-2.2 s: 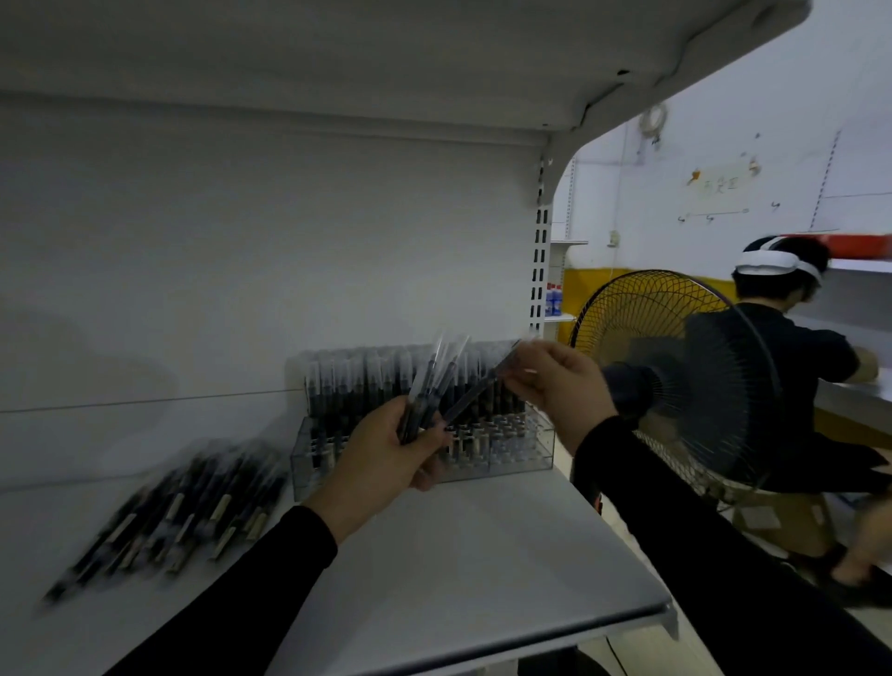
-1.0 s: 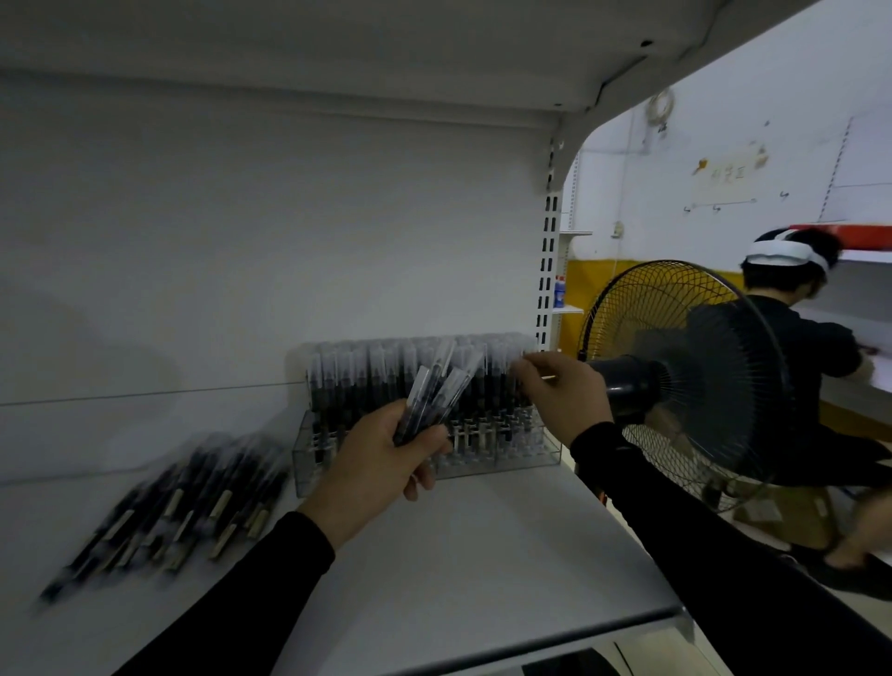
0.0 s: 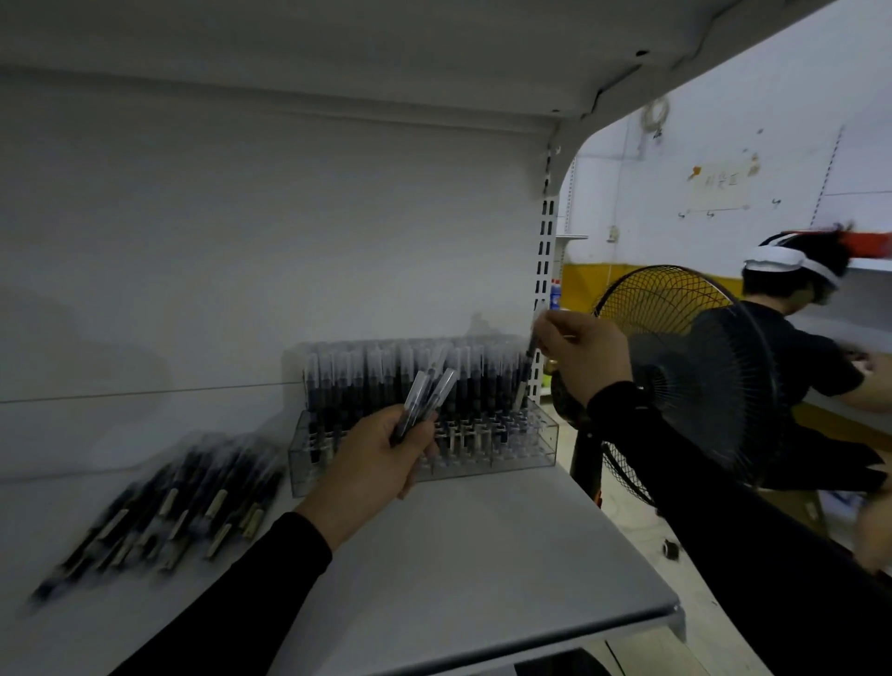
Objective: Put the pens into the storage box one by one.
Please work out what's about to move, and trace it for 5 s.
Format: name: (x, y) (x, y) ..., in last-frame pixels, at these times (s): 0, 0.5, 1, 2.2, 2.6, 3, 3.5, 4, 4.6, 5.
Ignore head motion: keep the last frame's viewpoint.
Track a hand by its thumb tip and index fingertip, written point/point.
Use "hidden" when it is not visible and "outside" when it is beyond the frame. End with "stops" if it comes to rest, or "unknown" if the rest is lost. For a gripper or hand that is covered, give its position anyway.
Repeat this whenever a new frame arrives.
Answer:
black pen with clear cap: (528, 361) (521, 384) (517, 392) hidden hidden hidden hidden hidden hidden hidden
black pen with clear cap: hidden hidden hidden (544, 358) (533, 388) (532, 392) hidden hidden hidden hidden
black pen with clear cap: hidden hidden hidden (435, 394) (435, 396) (430, 393) (390, 393) (348, 365) (308, 406) (314, 407)
black pen with clear cap: hidden hidden hidden (401, 415) (401, 415) (398, 413) (354, 416) (213, 400) (213, 403) (229, 405)
bunch of black pens: (421, 403) (423, 401) (428, 403) (417, 405) (416, 405) (413, 403) (364, 409) hidden hidden hidden
left hand: (427, 421)/(440, 423) (425, 423)/(438, 427) (430, 427)/(445, 426) (423, 412)/(433, 437) (424, 412)/(433, 436) (419, 411)/(432, 422) (378, 414)/(392, 414) (210, 410)/(228, 402) (221, 406)/(226, 397) (238, 413)/(239, 405)
right hand: (542, 319)/(534, 323) (523, 353)/(521, 352) (518, 360)/(513, 365) (562, 322)/(554, 324) (539, 356)/(535, 362) (545, 348)/(538, 353) (410, 365)/(400, 382) (374, 318)/(366, 323) (310, 371)/(317, 394) (324, 370)/(321, 383)

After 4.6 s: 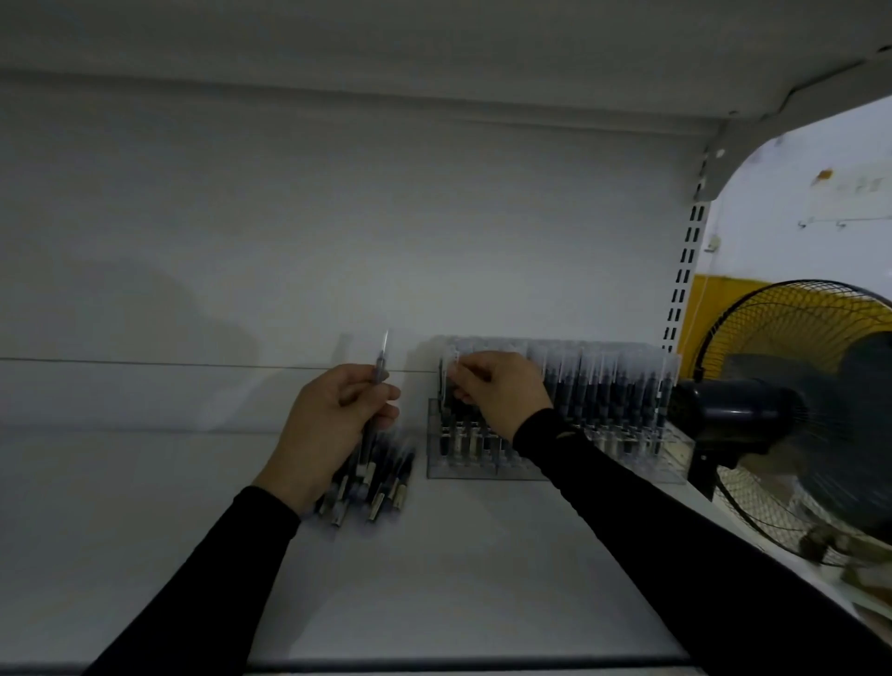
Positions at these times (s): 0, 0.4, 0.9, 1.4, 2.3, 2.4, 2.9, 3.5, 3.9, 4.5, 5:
black pen with clear cap: (376, 383) (391, 386) (439, 402) (492, 366) (473, 401) (474, 403) hidden hidden hidden hidden hidden
bunch of black pens: hidden hidden hidden hidden hidden hidden hidden (289, 475) (286, 472) (259, 460) (334, 401)
left hand: (383, 386)/(387, 379) (399, 394)/(399, 387) (444, 421)/(440, 411) (382, 453)/(357, 419) (388, 475)/(367, 423) (387, 475)/(367, 425) (331, 439)/(309, 429) (334, 458)/(300, 465) (313, 475)/(279, 473) (294, 458)/(266, 464) (371, 395)/(364, 408)
right hand: (454, 362)/(455, 384) (472, 362)/(466, 374) (449, 380)/(444, 386) (513, 320)/(502, 323) (473, 379)/(470, 378) (478, 375)/(475, 376) (384, 429)/(386, 407) (328, 475)/(352, 431) (329, 478)/(342, 436) (326, 471)/(338, 436) (414, 354)/(405, 376)

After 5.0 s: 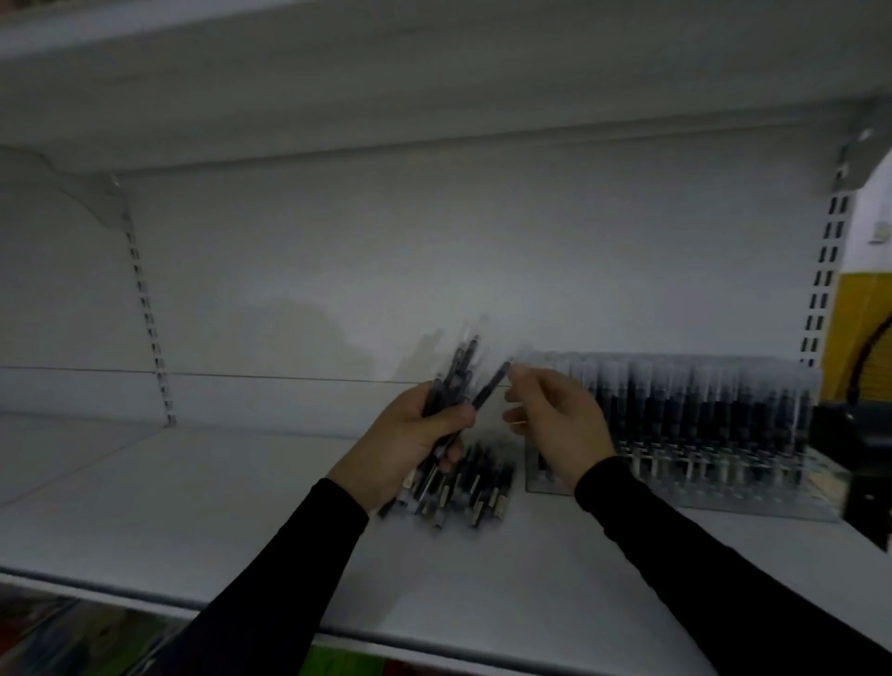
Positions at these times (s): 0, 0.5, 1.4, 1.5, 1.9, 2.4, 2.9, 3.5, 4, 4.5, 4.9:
bunch of black pens: (439, 411) (508, 408) (502, 411) (502, 413) (503, 416) (522, 421) (520, 423) (517, 421) (520, 422) (533, 426) (524, 429)
black pen with clear cap: (484, 394) (642, 380) (584, 411) (584, 411) (580, 412) hidden hidden hidden hidden hidden hidden
black pen with clear cap: hidden hidden hidden hidden hidden (539, 439) (600, 389) (607, 385) (605, 413) hidden hidden
black pen with clear cap: hidden hidden hidden hidden hidden hidden hidden hidden hidden (566, 422) (640, 374)
left hand: (472, 407)/(466, 418) (537, 394)/(539, 403) (524, 398)/(528, 408) (525, 398)/(529, 408) (526, 400)/(529, 408) (554, 410)/(555, 412) (550, 411)/(552, 415) (545, 405)/(540, 425) (549, 409)/(543, 427) (568, 426)/(566, 421) (553, 410)/(545, 434)
right hand: (511, 369)/(503, 389) (671, 346)/(648, 345) (591, 380)/(586, 394) (593, 379)/(588, 395) (582, 385)/(584, 406) (576, 392)/(569, 409) (643, 348)/(632, 350) (615, 344)/(611, 353) (608, 379)/(608, 400) (590, 387)/(582, 397) (676, 329)/(665, 335)

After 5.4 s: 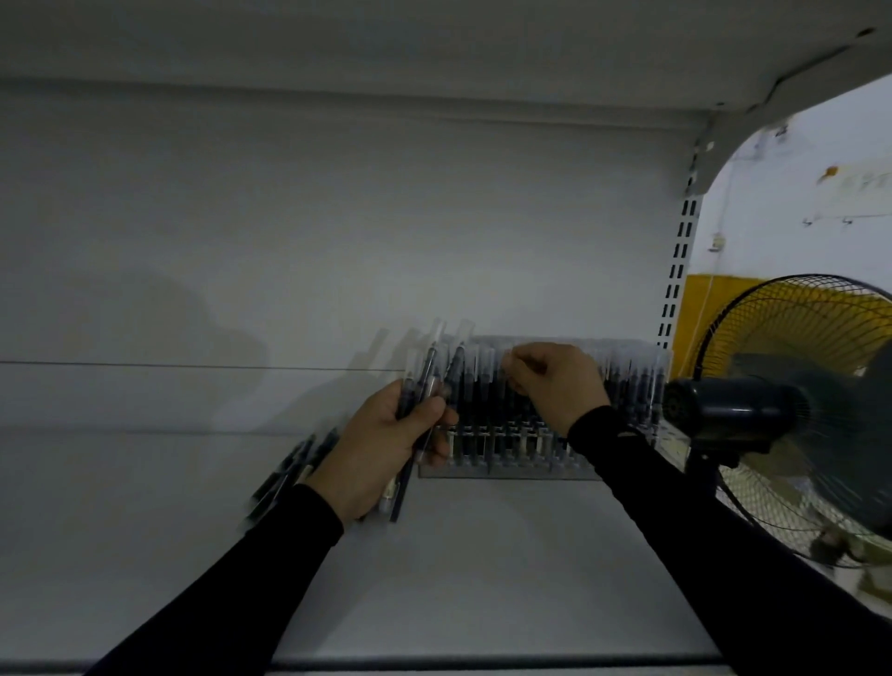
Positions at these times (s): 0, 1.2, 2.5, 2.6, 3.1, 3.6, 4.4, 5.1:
black pen with clear cap: (449, 379) (532, 351) hidden hidden hidden hidden hidden hidden
black pen with clear cap: hidden hidden (436, 439) (435, 441) (521, 361) (541, 367) (525, 397) hidden
black pen with clear cap: hidden hidden hidden hidden (435, 382) (436, 384) (462, 387) (577, 362)
left hand: (438, 397)/(448, 397) (439, 384)/(449, 387) (455, 408)/(464, 413) (455, 410)/(466, 410) (436, 399)/(450, 404) (429, 396)/(444, 395) (444, 405)/(456, 410) (435, 403)/(453, 411)
right hand: (508, 354)/(505, 369) (568, 305)/(556, 313) (475, 376)/(467, 387) (469, 384)/(461, 393) (569, 311)/(558, 314) (561, 310)/(557, 310) (524, 351)/(517, 357) (599, 314)/(587, 316)

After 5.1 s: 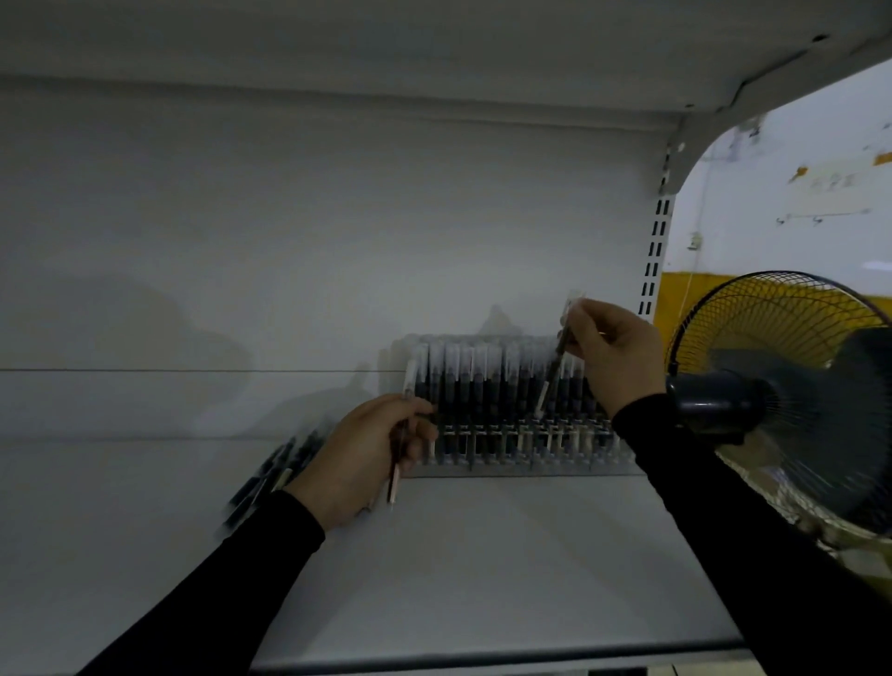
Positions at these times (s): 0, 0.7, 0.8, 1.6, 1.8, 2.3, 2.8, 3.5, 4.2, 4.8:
black pen with clear cap: (555, 360) (526, 398) (526, 398) hidden hidden hidden hidden hidden hidden hidden
black pen with clear cap: (401, 425) (415, 426) (415, 426) (507, 422) (567, 390) (559, 371) (551, 393) hidden hidden hidden
left hand: (415, 403)/(433, 410) (429, 418)/(430, 413) (430, 419)/(429, 415) (509, 445)/(493, 437) (520, 491)/(504, 468) (518, 539)/(487, 474) (522, 542)/(488, 474) (466, 502)/(456, 490) (316, 463)/(259, 463) (315, 481)/(276, 484)
right hand: (575, 312)/(565, 315) (527, 366)/(526, 366) (528, 367)/(527, 368) (532, 377)/(526, 408) (593, 334)/(581, 351) (579, 322)/(571, 335) (557, 352)/(559, 378) (522, 405)/(523, 395) (295, 518)/(326, 451) (295, 514)/(323, 457)

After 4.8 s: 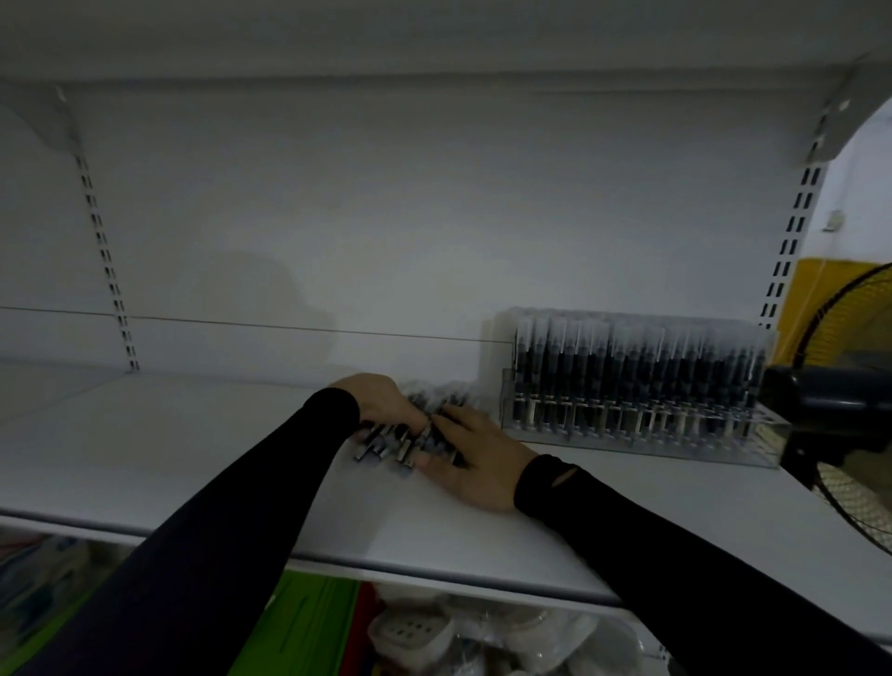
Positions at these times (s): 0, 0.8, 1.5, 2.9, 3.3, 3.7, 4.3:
bunch of black pens: (392, 425) (376, 400) (516, 393) (583, 388) (584, 391) (594, 395) (584, 395)
black pen with clear cap: hidden hidden (561, 379) (674, 378) (690, 381) hidden hidden
black pen with clear cap: hidden hidden hidden hidden hidden (616, 402) (711, 343)
left hand: (426, 432)/(394, 430) (402, 408)/(393, 417) (547, 408)/(553, 408) (611, 398)/(613, 406) (611, 401)/(613, 407) (622, 410)/(633, 406) (610, 401)/(609, 398)
right hand: (414, 455)/(433, 413) (419, 449)/(429, 414) (585, 344)/(565, 356) (686, 348)/(677, 346) (704, 340)/(692, 357) (640, 371)/(629, 384) (736, 305)/(728, 304)

